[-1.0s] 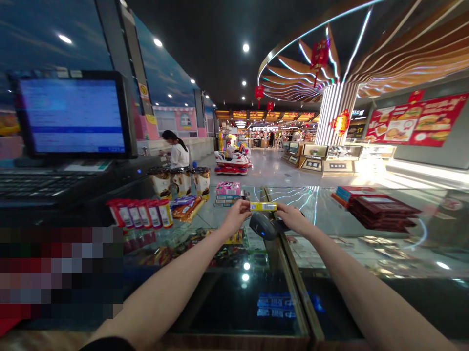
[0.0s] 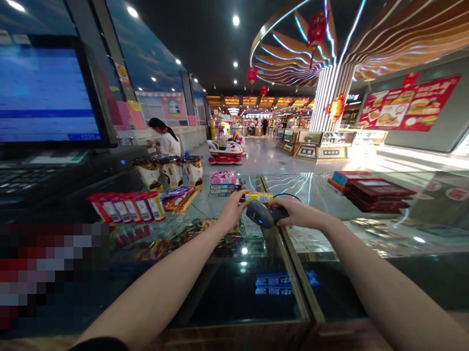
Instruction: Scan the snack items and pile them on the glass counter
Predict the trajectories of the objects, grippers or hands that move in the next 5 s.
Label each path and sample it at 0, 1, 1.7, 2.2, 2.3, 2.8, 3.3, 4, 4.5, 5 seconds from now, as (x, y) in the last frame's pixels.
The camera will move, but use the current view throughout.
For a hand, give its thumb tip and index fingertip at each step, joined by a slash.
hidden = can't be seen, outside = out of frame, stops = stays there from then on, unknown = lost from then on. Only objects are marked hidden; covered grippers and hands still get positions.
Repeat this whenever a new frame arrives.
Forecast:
yellow snack box: (259, 197) (249, 183) (247, 183) (250, 184) (252, 185) (266, 187) (273, 180) (305, 171) (334, 193) (364, 214)
gray handheld barcode scanner: (265, 214) (282, 205) (277, 204) (274, 215) (274, 215) (268, 210) stops
left hand: (247, 204)/(251, 194) (237, 192)/(240, 179) (235, 192)/(238, 179) (239, 193)/(242, 181) (241, 194)/(244, 181) (252, 196)/(256, 183) (258, 190)/(265, 177) (298, 183)/(300, 169) unknown
right hand: (281, 225)/(268, 209) (293, 217)/(280, 202) (289, 216)/(277, 203) (290, 225)/(274, 210) (291, 225)/(273, 207) (279, 191)/(273, 182) (282, 187)/(275, 181) (315, 173)/(309, 169) unknown

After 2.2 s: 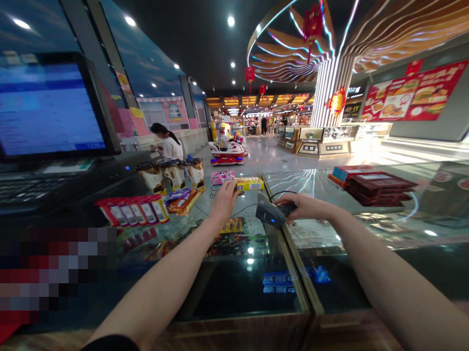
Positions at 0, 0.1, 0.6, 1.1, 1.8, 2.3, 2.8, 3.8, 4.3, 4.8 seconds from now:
yellow snack box: (249, 183) (251, 184) (264, 185) (270, 178) (298, 168) (327, 187) (356, 207) (390, 210) (376, 206) (391, 208)
left hand: (239, 193)/(242, 181) (240, 193)/(243, 180) (251, 194)/(255, 182) (257, 188)/(263, 175) (296, 180)/(298, 166) unknown
right hand: (290, 222)/(274, 208) (291, 222)/(273, 205) (277, 189)/(272, 180) (281, 185)/(274, 179) (313, 170)/(308, 166) unknown

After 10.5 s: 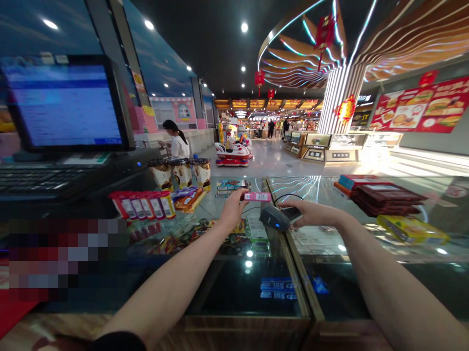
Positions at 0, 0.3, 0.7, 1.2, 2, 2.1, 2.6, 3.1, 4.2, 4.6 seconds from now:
pink snack box: (256, 196) (252, 194) (249, 194) (247, 192) (247, 192) (247, 192) (249, 191) (251, 190) (270, 189) (283, 186)
left hand: (247, 202)/(250, 192) (243, 201)/(246, 190) (240, 199)/(242, 190) (238, 198)/(240, 189) (238, 198)/(239, 188) (238, 198)/(239, 189) (239, 198)/(241, 188) (241, 197)/(242, 187) (254, 197)/(261, 183) (264, 189)/(272, 179)
right hand: (296, 226)/(276, 208) (291, 227)/(275, 212) (290, 219)/(281, 207) (290, 219)/(280, 207) (290, 220)/(280, 208) (290, 221)/(279, 208) (294, 228)/(278, 213) (294, 204)/(278, 195) (284, 187)/(277, 193) (294, 182)/(288, 189)

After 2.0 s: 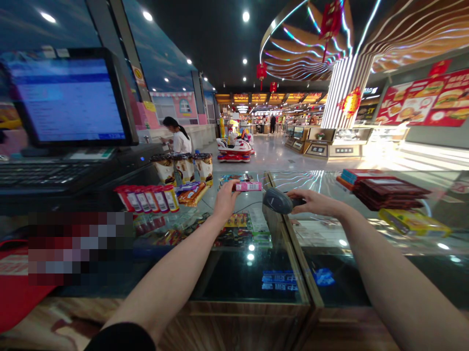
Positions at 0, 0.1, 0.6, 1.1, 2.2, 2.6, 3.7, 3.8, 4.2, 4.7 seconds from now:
pink snack box: (248, 186) (249, 186) (250, 185) (252, 184) (271, 183) (282, 179) (329, 188) (330, 191) (332, 192) (328, 188)
left hand: (240, 192)/(241, 182) (240, 192)/(241, 183) (241, 192)/(242, 182) (243, 191)/(243, 181) (256, 191)/(263, 178) (266, 183)/(273, 173) (323, 197)/(323, 188) (325, 199)/(324, 191) (327, 201)/(324, 193) (330, 204)/(326, 194)
right hand: (291, 213)/(281, 201) (291, 214)/(280, 202) (295, 221)/(280, 207) (295, 198)/(280, 189) (285, 181)/(278, 187) (295, 176)/(289, 184) (340, 183)/(335, 183) (341, 185)/(335, 185) (343, 191)/(338, 191) (341, 195)/(338, 190)

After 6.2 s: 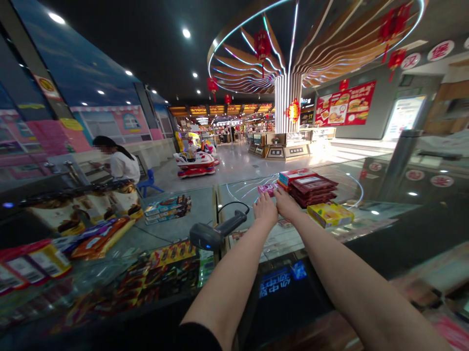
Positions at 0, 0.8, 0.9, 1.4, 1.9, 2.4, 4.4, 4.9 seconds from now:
yellow snack box: (331, 214) (331, 214) (331, 214) (331, 214) (334, 214) (301, 218) (267, 185) (269, 184)
left hand: (272, 205)/(267, 192) (271, 215)/(268, 198) (273, 217)/(270, 200) (293, 227)/(288, 207) (288, 227)/(284, 208) (279, 225)/(279, 215) (268, 194)/(262, 185) (272, 194)/(267, 185)
right hand: (278, 200)/(273, 191) (284, 205)/(275, 194) (285, 207)/(276, 195) (303, 213)/(294, 201) (296, 214)/(293, 210) (266, 205)/(263, 203) (280, 193)/(273, 183) (273, 197)/(270, 187)

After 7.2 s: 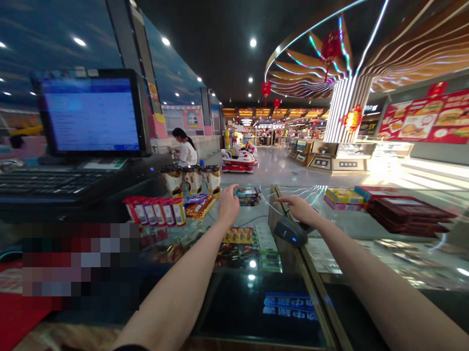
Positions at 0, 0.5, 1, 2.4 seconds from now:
blue and brown snack box: (247, 193) (247, 193) (246, 196) (280, 193)
left hand: (234, 197)/(238, 187) (229, 205)/(234, 192) (233, 203)/(238, 194) (260, 207)/(267, 192)
right hand: (289, 206)/(275, 201) (291, 208)/(277, 203) (276, 202)/(262, 194) (300, 209)/(287, 197)

